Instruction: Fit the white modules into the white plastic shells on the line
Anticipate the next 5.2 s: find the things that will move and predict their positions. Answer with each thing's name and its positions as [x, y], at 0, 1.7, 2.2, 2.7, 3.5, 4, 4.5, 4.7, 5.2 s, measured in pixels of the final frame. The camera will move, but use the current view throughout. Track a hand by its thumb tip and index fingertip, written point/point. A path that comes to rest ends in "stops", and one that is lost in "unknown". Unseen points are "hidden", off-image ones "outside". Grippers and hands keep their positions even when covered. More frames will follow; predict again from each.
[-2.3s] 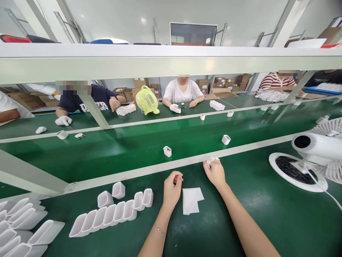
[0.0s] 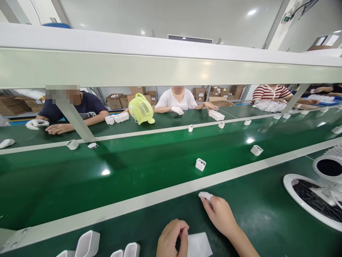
white folded wipe: [198, 246] [202, 246] [189, 228] [189, 228] [190, 238] [191, 247] [188, 256] [190, 247] outside
left hand: [184, 226]/[188, 233] [189, 249]/[195, 243] [178, 227]/[183, 216] [178, 224]/[184, 224] [167, 225]/[171, 212] [174, 227]/[176, 230] [176, 230]/[177, 220] [174, 227]/[178, 223] [172, 229]/[177, 230]
right hand: [203, 197]/[209, 212] [203, 196]/[204, 205] [205, 198]/[200, 201] [204, 196]/[202, 203] [187, 218]/[187, 209] [199, 214]/[196, 210] [193, 216]/[191, 210] [196, 219]/[191, 212] [194, 211]/[190, 211]

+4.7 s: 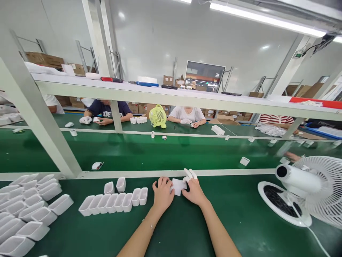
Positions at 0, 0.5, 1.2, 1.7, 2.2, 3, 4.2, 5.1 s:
white folded wipe: [178, 186] [175, 187] [177, 186] [178, 187] [179, 185] [165, 210] stops
white plastic shell: [143, 196] [143, 196] [143, 196] [143, 196] [143, 196] [144, 198] [95, 197] [143, 186]
white module with circuit board: [97, 166] [97, 166] [97, 166] [97, 166] [97, 166] [97, 166] [97, 166] [128, 154]
left hand: [170, 190]/[173, 189] [169, 191]/[172, 193] [171, 193]/[173, 192] [171, 190]/[174, 193] [173, 192]/[175, 194] [139, 207]/[145, 192] [88, 198]/[87, 172] [132, 192]/[140, 179]
right hand: [185, 191]/[183, 186] [184, 186]/[182, 186] [182, 187]/[180, 187] [179, 193]/[179, 189] [182, 187]/[180, 183] [164, 204]/[163, 200] [173, 169]/[173, 165] [171, 158]/[171, 153]

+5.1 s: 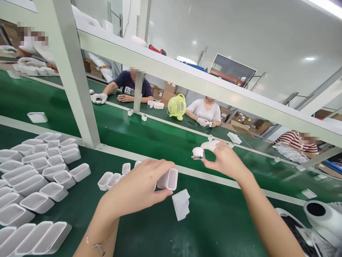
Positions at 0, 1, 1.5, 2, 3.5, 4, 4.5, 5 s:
white plastic shell: [168, 179] [175, 183] [181, 189] [186, 191] [184, 185] stops
white module with circuit board: [198, 153] [177, 193] [184, 201] hidden [187, 205] [192, 210] [188, 203] [185, 203]
left hand: [164, 187]/[173, 175] [173, 188]/[179, 177] [176, 189]/[187, 180] [184, 192]/[192, 183] [181, 189]/[193, 176] [185, 192]/[194, 176] [183, 191]/[193, 176] [182, 190]/[192, 177]
right hand: [203, 158]/[202, 152] [192, 193]/[195, 183] [196, 217]/[205, 173] [200, 208]/[202, 190] [198, 198]/[200, 191] [200, 206]/[207, 189] [197, 203]/[204, 185] [197, 200]/[202, 187]

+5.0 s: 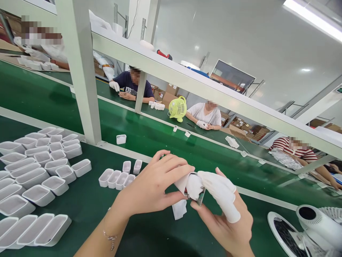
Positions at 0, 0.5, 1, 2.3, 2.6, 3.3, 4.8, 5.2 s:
white plastic shell: [184, 183] [188, 187] [190, 189] [196, 185] [197, 187] [144, 155] [196, 201] [198, 198]
white module with circuit board: [194, 186] [197, 195] [199, 197] [200, 186] [200, 187] [139, 151] [197, 202] [198, 199]
left hand: [183, 187]/[194, 174] [185, 188]/[196, 178] [187, 190]/[199, 181] [202, 204]/[205, 177] [204, 204]/[207, 179] [136, 170]/[149, 138] [200, 217]/[214, 193] [201, 218]/[212, 187]
right hand: [197, 196]/[203, 183] [198, 203]/[200, 197] [199, 204]/[200, 201] [206, 193]/[200, 158] [204, 189]/[201, 159] [219, 163]/[222, 161] [196, 200]/[197, 194] [202, 194]/[202, 193]

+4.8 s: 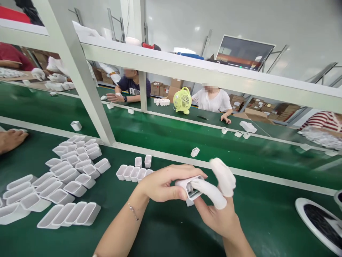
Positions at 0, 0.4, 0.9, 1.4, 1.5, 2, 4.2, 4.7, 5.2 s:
white plastic shell: [190, 188] [192, 185] [197, 185] [198, 185] [201, 185] [207, 189] [193, 173] [177, 142] [195, 139]
white module with circuit board: [193, 189] [195, 187] [200, 186] [200, 186] [202, 186] [210, 189] [195, 171] hidden hidden
left hand: [191, 202]/[211, 179] [192, 203]/[208, 174] [196, 199]/[213, 179] [200, 201]/[215, 177] [200, 197]/[215, 176] [201, 217]/[209, 174] [192, 187]/[203, 160] [142, 130]/[162, 136] [183, 136]/[179, 135]
right hand: [195, 187]/[193, 181] [202, 181]/[199, 181] [201, 186]/[202, 178] [198, 193]/[196, 184] [198, 190]/[197, 183] [239, 220]/[268, 184] unknown

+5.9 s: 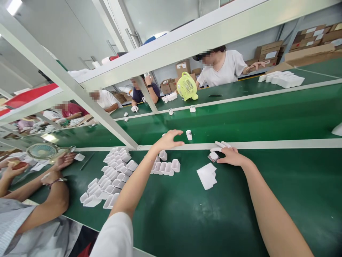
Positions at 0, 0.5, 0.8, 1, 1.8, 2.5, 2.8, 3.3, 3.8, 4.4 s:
white plastic shell: [176, 166] [177, 160] [185, 154] [189, 158] [170, 169] [173, 169] [172, 173] [179, 172] [174, 164] [180, 170]
white module with circuit board: [213, 156] [215, 153] [216, 154] [214, 150] [176, 168] [176, 168] [174, 175] [177, 171] [170, 162] [179, 171]
left hand: [183, 144]/[184, 134] [178, 167]/[179, 158] [188, 160]/[187, 150] [191, 165]/[194, 151] [180, 178]/[176, 157] [181, 176]/[179, 157] [179, 179]/[178, 161] [187, 186]/[184, 159] [166, 171]/[185, 153] [178, 175]/[196, 159]
right hand: [218, 161]/[212, 152] [217, 157]/[217, 154] [219, 159]/[218, 155] [217, 153]/[213, 147] [193, 178]/[182, 160] [194, 179]/[182, 161] [194, 187]/[182, 165] [182, 177]/[186, 139] [185, 174]/[180, 151] [189, 173]/[179, 169]

